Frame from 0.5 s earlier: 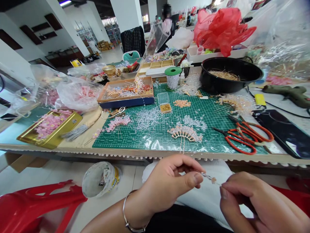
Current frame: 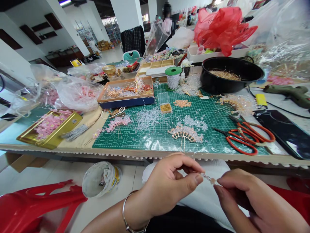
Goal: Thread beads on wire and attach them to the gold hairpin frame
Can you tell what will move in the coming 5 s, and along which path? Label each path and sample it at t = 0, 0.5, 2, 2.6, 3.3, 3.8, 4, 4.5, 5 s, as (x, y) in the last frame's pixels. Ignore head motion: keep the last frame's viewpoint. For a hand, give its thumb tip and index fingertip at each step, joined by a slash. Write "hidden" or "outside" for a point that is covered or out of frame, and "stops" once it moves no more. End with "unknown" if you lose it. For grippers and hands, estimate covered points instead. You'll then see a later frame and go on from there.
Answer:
small beaded wire ornament: (209, 179) (209, 179) (204, 174) (203, 185) (207, 197) (204, 190) (199, 178) (198, 173) (201, 175)
left hand: (210, 180)/(205, 175) (214, 182)/(206, 177) (207, 171)/(201, 170) (208, 178)/(203, 179) (213, 192)/(205, 191) (210, 183)/(202, 182) (204, 173)/(199, 175) (201, 168)/(200, 168) (203, 171)/(204, 173)

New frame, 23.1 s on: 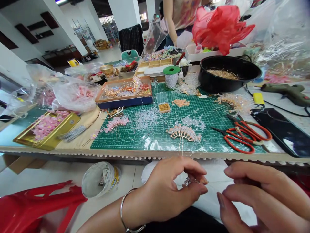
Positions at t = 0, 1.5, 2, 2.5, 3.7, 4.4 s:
small beaded wire ornament: (191, 181) hidden (212, 186) (207, 179) stops

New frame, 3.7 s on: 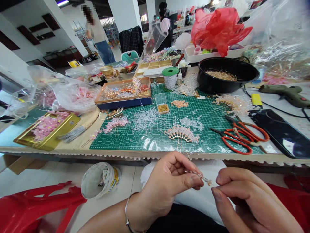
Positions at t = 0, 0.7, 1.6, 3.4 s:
small beaded wire ornament: (203, 179) (203, 179) (198, 176) (204, 201)
left hand: (207, 181)/(192, 172) (207, 183)/(191, 172) (203, 173)/(190, 168) (214, 200)/(195, 187)

